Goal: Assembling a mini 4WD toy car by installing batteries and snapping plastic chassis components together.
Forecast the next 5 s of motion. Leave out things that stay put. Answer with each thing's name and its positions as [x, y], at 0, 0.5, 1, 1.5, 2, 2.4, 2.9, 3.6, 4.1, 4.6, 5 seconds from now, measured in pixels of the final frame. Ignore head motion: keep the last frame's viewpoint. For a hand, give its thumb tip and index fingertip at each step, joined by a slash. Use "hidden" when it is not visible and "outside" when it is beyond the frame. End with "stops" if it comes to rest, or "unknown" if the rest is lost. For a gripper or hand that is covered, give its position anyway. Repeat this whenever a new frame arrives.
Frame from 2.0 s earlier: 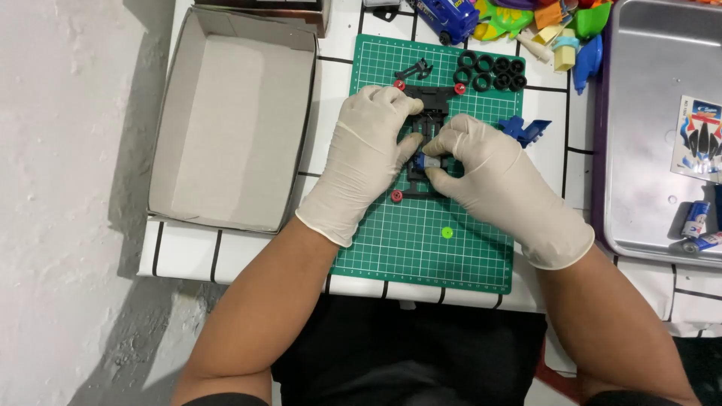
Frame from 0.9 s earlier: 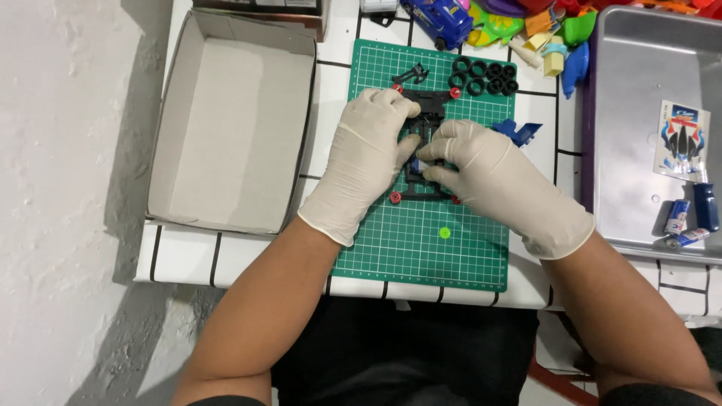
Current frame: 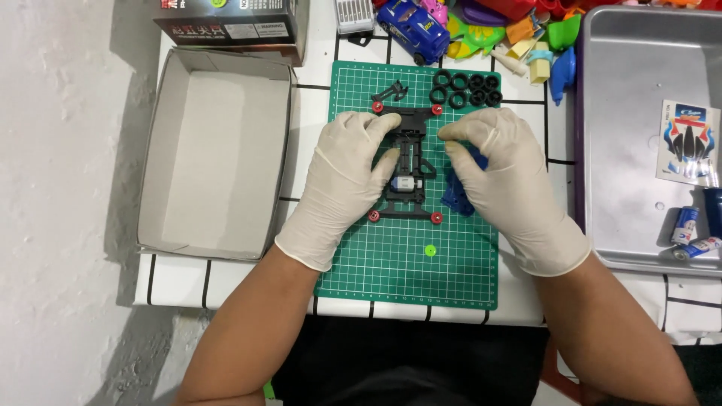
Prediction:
blue and white AA battery: [685, 224] [685, 224] [685, 224] [685, 224] [685, 224] [685, 224] [685, 224] [686, 215] [600, 150] [445, 133] [453, 127]
blue and white AA battery: [697, 248] [697, 248] [697, 248] [697, 248] [697, 248] [697, 248] [697, 248] [641, 214] [582, 178] [409, 126] [357, 128]
left hand: [393, 149]/[399, 121] [395, 152]/[398, 123] [394, 149]/[397, 120] [375, 115]/[368, 92] [362, 157]/[354, 85] [319, 156]/[347, 176] [321, 142]/[341, 171] [354, 143]/[343, 109] [386, 154]/[376, 118] [410, 142]/[401, 96] [357, 145]/[357, 102]
right hand: [447, 145]/[438, 138] [435, 167]/[413, 148] [437, 164]/[415, 143] [505, 106]/[515, 133] [538, 104]/[533, 141] [521, 114]/[531, 159] [507, 132]/[509, 161] [667, 226]/[687, 233] [579, 171]/[589, 153] [427, 145]/[439, 131] [443, 130]/[453, 108]

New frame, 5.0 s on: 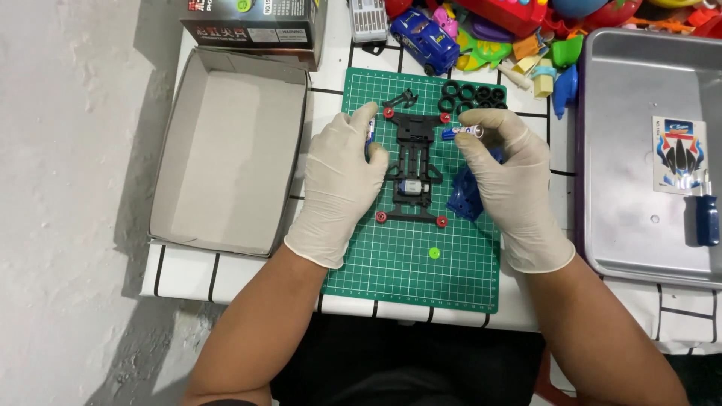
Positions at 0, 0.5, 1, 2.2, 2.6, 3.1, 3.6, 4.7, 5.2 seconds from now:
blue and white AA battery: [463, 133] [427, 149] [411, 154] stops
left hand: [369, 147]/[371, 106] [394, 150]/[393, 116] [396, 157]/[400, 124] [396, 158]/[397, 123] [396, 157]/[398, 124] [403, 158]/[397, 123] [399, 154]/[399, 116] [402, 148]/[405, 116] [400, 150]/[395, 141]
right hand: [454, 135]/[463, 115] [427, 157]/[426, 136] [411, 170]/[407, 155] [408, 170]/[410, 159] [411, 171]/[412, 162] [416, 165]/[412, 159] [412, 162]/[413, 153] [419, 164]/[413, 155] [431, 162]/[449, 154]

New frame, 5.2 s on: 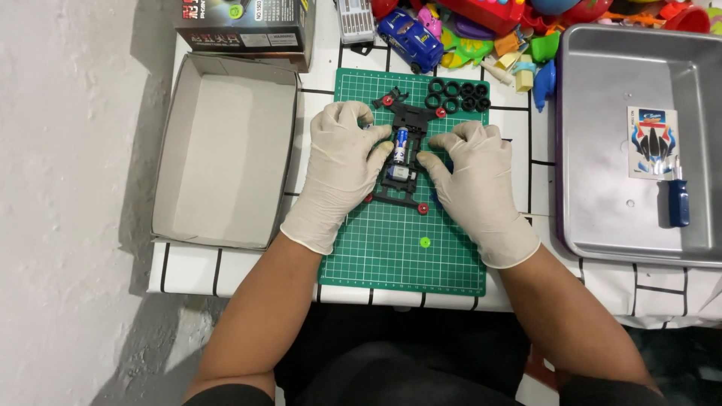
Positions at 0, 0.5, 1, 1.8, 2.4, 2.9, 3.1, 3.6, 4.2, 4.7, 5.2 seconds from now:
black toy car chassis with red rollers: [405, 155] [404, 158] [404, 158] [414, 149] [418, 146] [416, 136] [405, 148] [404, 146] [400, 139] [396, 136] [393, 133]
blue and white AA battery: [400, 145] [400, 145] [400, 145] [407, 142] [410, 139] [408, 126] [397, 138] [400, 137] [400, 131] [399, 127] [395, 125]
left hand: [390, 145]/[385, 136] [365, 118]/[372, 113] [335, 111]/[341, 92] [362, 115]/[369, 112] [393, 145]/[401, 133] [393, 128]/[389, 103] [391, 131]/[401, 123] [390, 119]/[413, 116] [387, 114]/[410, 115] [385, 114]/[409, 109] [381, 110]/[405, 103]
right hand: [419, 155]/[436, 147] [461, 135]/[463, 140] [430, 177]/[434, 155] [441, 160]/[440, 152] [444, 154]/[441, 143] [439, 147]/[444, 128] [428, 155]/[431, 136] [404, 150]/[412, 149] [396, 140]/[402, 151] [391, 132]/[398, 142] [390, 130]/[396, 140]

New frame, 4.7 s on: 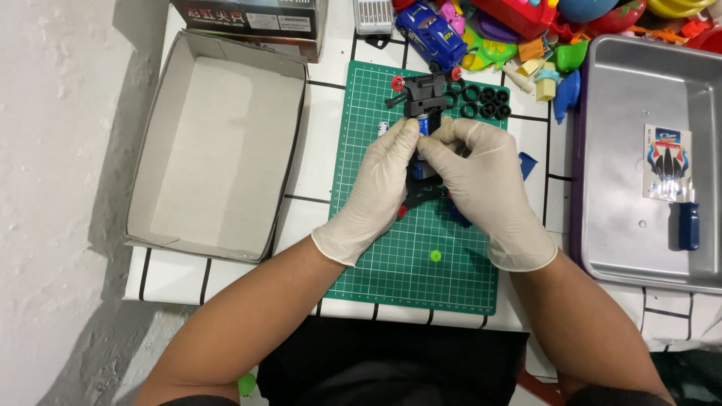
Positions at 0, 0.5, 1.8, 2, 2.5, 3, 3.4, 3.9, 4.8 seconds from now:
black toy car chassis with red rollers: [425, 144] [423, 141] [426, 143] [415, 130] [371, 103] [385, 111] [417, 137] [435, 149] [431, 149]
blue and white AA battery: [423, 133] [419, 131] [420, 134] [408, 121] [360, 97] [373, 104] [410, 128] [427, 141] [423, 138]
blue and white AA battery: [382, 129] [382, 129] [382, 129] hidden hidden hidden [479, 107] [446, 135] [435, 138]
left hand: [411, 119]/[437, 115] [407, 114]/[433, 108] [407, 118]/[430, 120] [414, 112]/[423, 104] [355, 83]/[383, 69] [366, 90]/[398, 75] [410, 115]/[436, 104] [428, 129]/[451, 118] [449, 138]/[450, 122]
right hand: [415, 139]/[421, 150] [413, 137]/[420, 148] [412, 149]/[426, 139] [438, 129]/[440, 115] [385, 171]/[397, 129] [409, 160]/[415, 150] [485, 121]/[484, 87] [448, 136]/[460, 113] [432, 137]/[470, 124]

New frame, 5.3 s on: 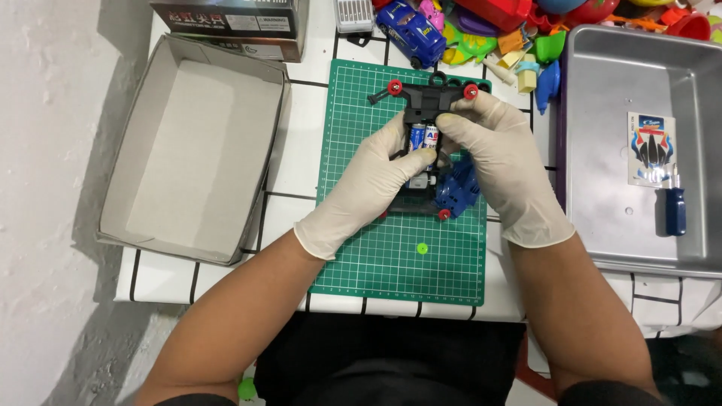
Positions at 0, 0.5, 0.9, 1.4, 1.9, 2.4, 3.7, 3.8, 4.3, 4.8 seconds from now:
black toy car chassis with red rollers: [423, 152] [422, 157] [422, 157] [425, 155] [424, 154] [424, 155] [412, 143] stops
left hand: [442, 152]/[441, 111] [441, 159]/[440, 120] [441, 158]/[440, 123] [439, 156]/[442, 120] [437, 156]/[438, 112] [438, 155]/[436, 110] [412, 132]/[427, 106] [412, 133]/[430, 106] [411, 130]/[430, 101] [405, 117]/[425, 92]
right hand: [437, 121]/[441, 109] [428, 127]/[437, 119] [428, 126]/[438, 120] [437, 123]/[440, 113] [437, 117]/[435, 122] [428, 123]/[431, 130] [420, 131]/[421, 114] [420, 133]/[423, 117] [424, 134]/[437, 124] [452, 128]/[425, 122]

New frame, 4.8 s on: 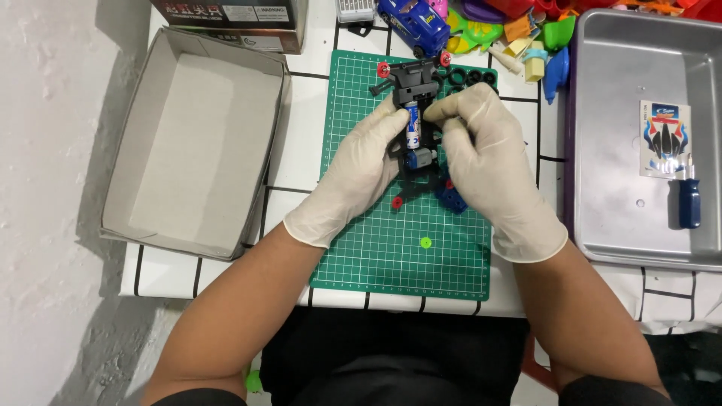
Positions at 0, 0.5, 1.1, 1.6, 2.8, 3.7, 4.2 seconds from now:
black toy car chassis with red rollers: [419, 132] [422, 136] [413, 130] [408, 134] [411, 150] stops
blue and white AA battery: [413, 125] [416, 125] [599, 86] [633, 199] [641, 194] stops
blue and white AA battery: [445, 131] [457, 135] [594, 128] hidden [690, 203] stops
left hand: [408, 109]/[429, 83] [410, 111]/[430, 79] [399, 104]/[427, 90] [396, 108]/[422, 87] [410, 131]/[398, 105] [397, 145]/[395, 113] [399, 152]/[398, 121]
right hand: [456, 120]/[429, 113] [410, 139]/[424, 136] [625, 86]/[598, 39] [635, 209]/[607, 194] [442, 161]/[443, 142] [434, 171]/[433, 154] [429, 162]/[418, 142]

